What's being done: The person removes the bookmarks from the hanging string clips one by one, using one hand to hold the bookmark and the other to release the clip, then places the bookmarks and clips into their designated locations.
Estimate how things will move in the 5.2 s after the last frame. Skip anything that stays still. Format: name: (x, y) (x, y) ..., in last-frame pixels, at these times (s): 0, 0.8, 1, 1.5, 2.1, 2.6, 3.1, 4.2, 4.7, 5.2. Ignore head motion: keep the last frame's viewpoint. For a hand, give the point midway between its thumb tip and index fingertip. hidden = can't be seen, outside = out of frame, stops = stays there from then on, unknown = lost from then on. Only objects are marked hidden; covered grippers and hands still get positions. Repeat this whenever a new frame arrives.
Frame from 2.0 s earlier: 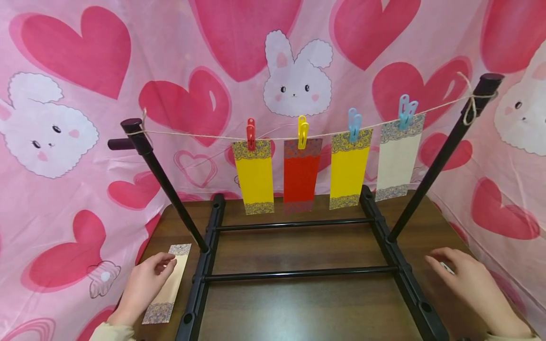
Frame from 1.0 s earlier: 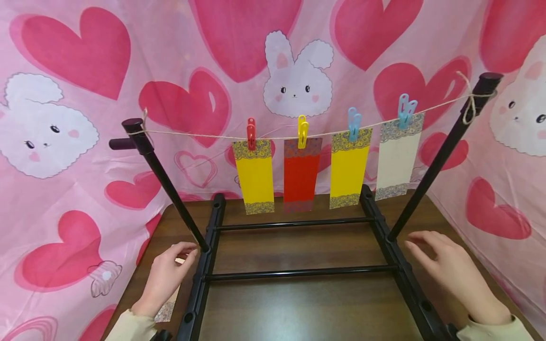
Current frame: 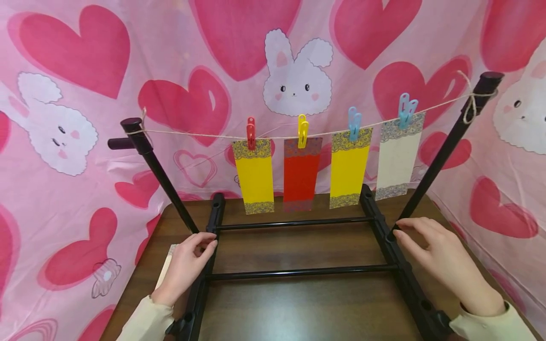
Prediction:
left hand: (214, 243) (224, 232) (226, 230) (229, 220) (236, 208) (240, 204) (242, 201) (247, 194) (247, 190) (247, 188)
right hand: (399, 233) (382, 227) (380, 226) (373, 216) (365, 209) (355, 200) (342, 191) (309, 163) (288, 152) (265, 135)

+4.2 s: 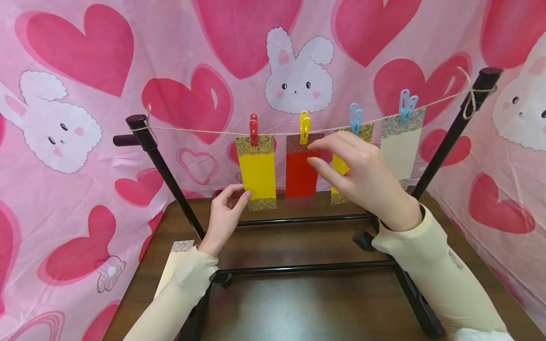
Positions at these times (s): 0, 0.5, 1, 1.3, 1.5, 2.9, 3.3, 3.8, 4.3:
right hand: (311, 159) (291, 148) (268, 132) (257, 122) (253, 119) (248, 122) (248, 119) (248, 118) (248, 112)

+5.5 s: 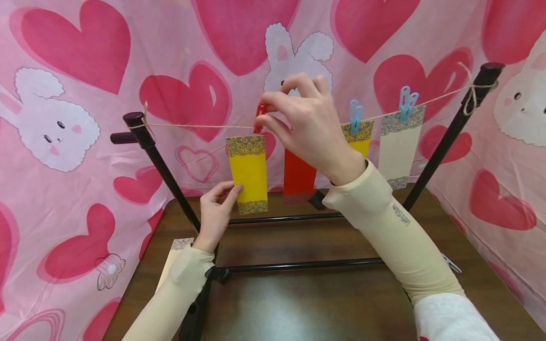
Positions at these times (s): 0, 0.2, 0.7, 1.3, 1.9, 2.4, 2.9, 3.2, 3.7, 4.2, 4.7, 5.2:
yellow bookmark with patterned ends: (249, 176) (247, 177) (247, 178) (246, 181) (247, 185) (247, 189) (247, 191) (247, 192) (248, 193) (248, 194) (248, 198) (245, 203)
red clothespin: (258, 119) (263, 121) (275, 126) (283, 131) (292, 137) (300, 141) (305, 145) (308, 149) (312, 158) (317, 164) (324, 171) (334, 177)
left hand: (240, 186) (238, 187) (237, 189) (237, 192) (238, 197) (238, 200) (238, 202) (238, 203) (238, 204) (239, 205) (238, 209) (236, 213)
right hand: (257, 110) (262, 113) (273, 119) (284, 127) (293, 135) (302, 139) (308, 143) (312, 148) (321, 160) (328, 169) (336, 175) (346, 181)

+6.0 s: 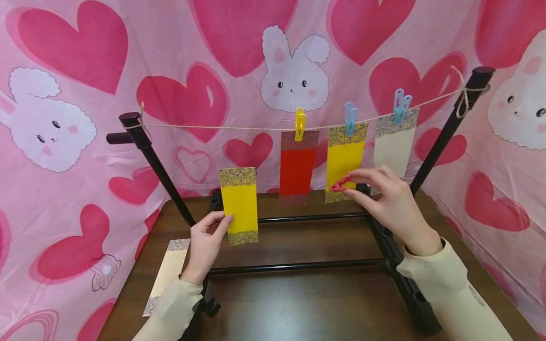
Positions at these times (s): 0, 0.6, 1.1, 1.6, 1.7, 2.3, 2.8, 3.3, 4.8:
yellow bookmark with patterned ends: (240, 207) (237, 209) (234, 212) (232, 218) (231, 218) (228, 221) (227, 223) (224, 226) (212, 234)
red clothespin: (340, 184) (348, 189) (355, 193) (360, 196) (361, 196) (370, 201) (379, 204) (388, 209) (401, 221)
left hand: (230, 217) (228, 220) (225, 223) (223, 227) (222, 227) (219, 231) (218, 232) (216, 235) (202, 243)
right hand: (352, 188) (359, 191) (365, 195) (369, 198) (370, 199) (380, 204) (389, 207) (398, 211) (411, 223)

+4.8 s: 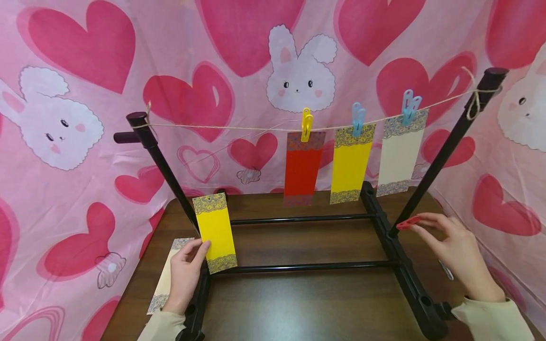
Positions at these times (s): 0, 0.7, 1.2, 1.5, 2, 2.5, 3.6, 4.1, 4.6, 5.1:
yellow bookmark with patterned ends: (216, 234) (209, 237) (203, 239) (200, 241) (191, 244) (183, 247) (168, 252) (165, 254) (165, 260) (168, 264)
red clothespin: (408, 224) (414, 226) (419, 228) (420, 230) (421, 231) (422, 231) (435, 236) (440, 239) (446, 244) (452, 248)
left hand: (206, 242) (199, 245) (194, 248) (190, 250) (181, 253) (172, 257) (157, 264) (151, 262) (150, 264) (153, 268)
right hand: (418, 225) (426, 228) (431, 230) (432, 231) (433, 232) (433, 233) (445, 238) (449, 240) (456, 245) (461, 249)

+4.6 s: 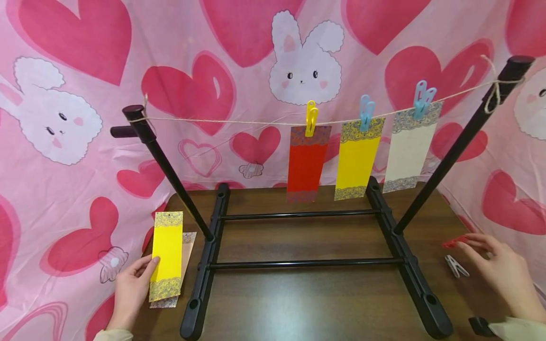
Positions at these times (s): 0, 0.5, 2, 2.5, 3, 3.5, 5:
yellow bookmark with patterned ends: (167, 256) (170, 259) (174, 265) (175, 267) stops
red clothespin: (455, 242) (460, 247) (460, 249) (461, 251) (467, 253) (471, 254) (473, 256)
left hand: (152, 260) (155, 263) (161, 265) stops
right hand: (464, 244) (470, 248) (474, 249) (476, 250) (485, 252) (485, 254) (486, 260)

